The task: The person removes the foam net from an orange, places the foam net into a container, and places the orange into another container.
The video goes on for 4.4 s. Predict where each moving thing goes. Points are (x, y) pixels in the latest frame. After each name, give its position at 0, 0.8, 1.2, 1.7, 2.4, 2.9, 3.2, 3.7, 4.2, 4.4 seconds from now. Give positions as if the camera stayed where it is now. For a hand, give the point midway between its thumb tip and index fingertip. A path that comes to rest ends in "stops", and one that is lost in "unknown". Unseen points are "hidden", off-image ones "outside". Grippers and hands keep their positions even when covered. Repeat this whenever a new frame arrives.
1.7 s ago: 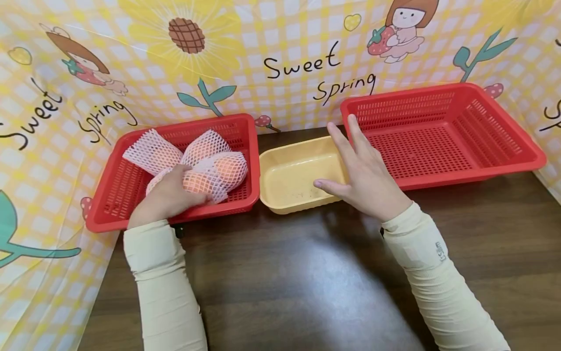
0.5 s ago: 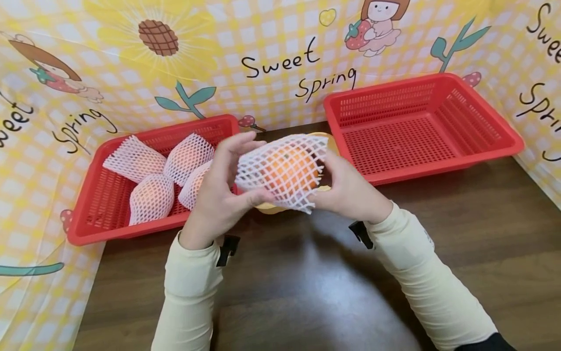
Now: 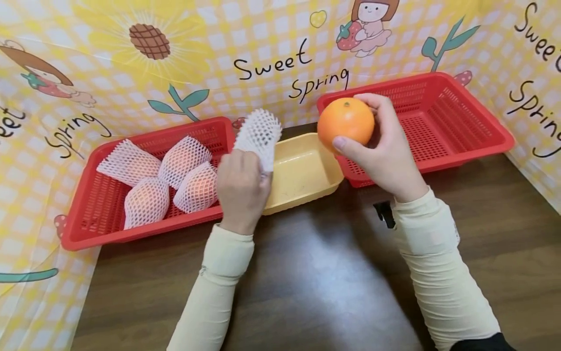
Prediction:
orange: (345, 125) (360, 117) (357, 119) (373, 113) (384, 99) (346, 113) (344, 124) (345, 126) stops
white foam net: (258, 138) (262, 167) (264, 169) stops
left hand: (246, 166) (285, 181) (277, 184) (316, 155) (347, 153) (349, 153) unknown
right hand: (331, 121) (346, 114) (344, 115) (359, 110) (368, 97) (334, 109) (333, 117) (335, 123) (339, 105) (348, 102)

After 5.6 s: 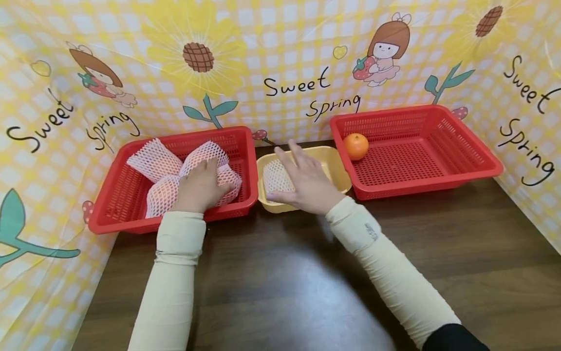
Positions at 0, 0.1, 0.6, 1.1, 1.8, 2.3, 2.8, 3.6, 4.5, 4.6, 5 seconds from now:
orange: (225, 183) (225, 183) (225, 183) (221, 170) (259, 193) (309, 197) (386, 180) (410, 170) (403, 113) (396, 113) (383, 127)
white foam net: (227, 184) (227, 184) (227, 183) (223, 170) (263, 192) (305, 196) (275, 142) (313, 168) (323, 176) stops
left hand: (218, 173) (213, 177) (215, 182) (214, 168) (257, 189) (275, 195) (261, 159) (317, 188) (358, 165) stops
right hand: (264, 171) (251, 173) unknown

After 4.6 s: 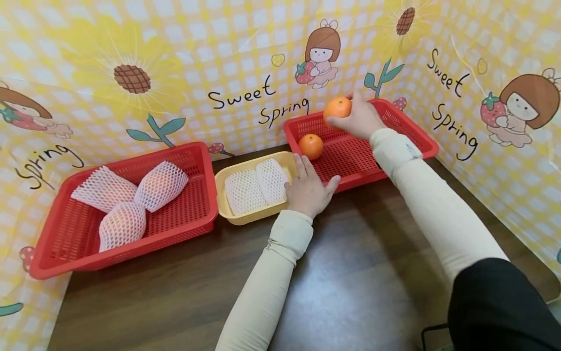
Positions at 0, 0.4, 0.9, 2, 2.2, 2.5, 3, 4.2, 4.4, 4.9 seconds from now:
orange: (338, 111) (333, 125) (335, 139) stops
orange: (123, 225) (123, 225) (123, 225) (123, 225) (123, 225) (123, 225) hidden (117, 210) (118, 202) (208, 213)
white foam net: (122, 227) (122, 227) (122, 227) (122, 227) (122, 227) (122, 227) hidden (121, 209) (124, 202) (211, 213)
right hand: (327, 108) (322, 122) (324, 134) (310, 119) (300, 144) (276, 162) (218, 180) (188, 199) (189, 197) (217, 202)

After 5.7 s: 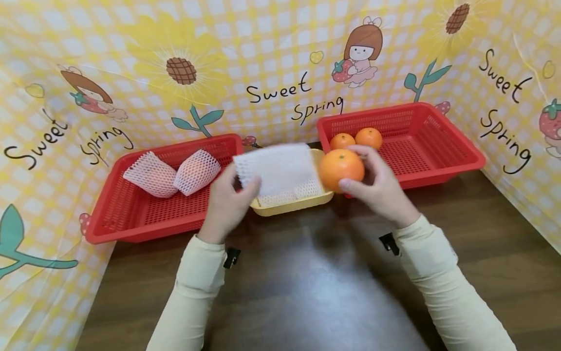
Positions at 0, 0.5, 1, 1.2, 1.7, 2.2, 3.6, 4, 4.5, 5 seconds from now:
orange: (341, 171) (388, 145) (383, 147) (384, 146) (412, 124) (397, 107) (397, 137) (392, 139) stops
white foam net: (276, 171) (278, 171) (280, 184) stops
left hand: (252, 177) (270, 184) (281, 191) (283, 191) (332, 163) (340, 164) unknown
right hand: (333, 166) (375, 141) (371, 142) (374, 141) (400, 121) (385, 105) (386, 130) (386, 118) (357, 124) (306, 154)

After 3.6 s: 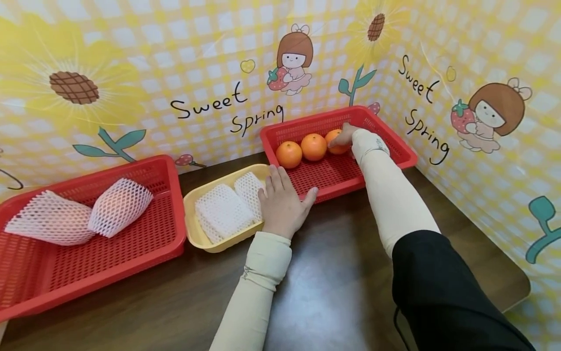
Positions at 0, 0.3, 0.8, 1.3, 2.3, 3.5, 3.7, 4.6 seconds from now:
orange: (120, 207) (120, 207) (120, 207) (120, 207) (120, 207) (122, 188) (124, 191) (194, 247)
white foam net: (121, 206) (121, 206) (121, 206) (121, 206) (121, 206) (129, 189) (132, 192) (190, 254)
right hand: (328, 134) (326, 123) (297, 133) (249, 170) (148, 219) (146, 219) (146, 218) (190, 242)

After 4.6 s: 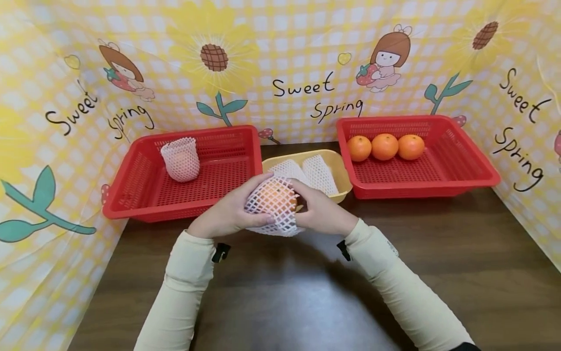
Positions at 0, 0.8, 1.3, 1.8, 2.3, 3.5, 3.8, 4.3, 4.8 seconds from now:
orange: (276, 202) (377, 174) (393, 173) (411, 139) (367, 144) (366, 166) stops
white foam net: (273, 206) (286, 186) (293, 176) (296, 179) stops
right hand: (273, 198) (367, 169) (384, 166) (398, 136) (358, 142) (357, 153) (330, 149) (235, 171) (234, 176)

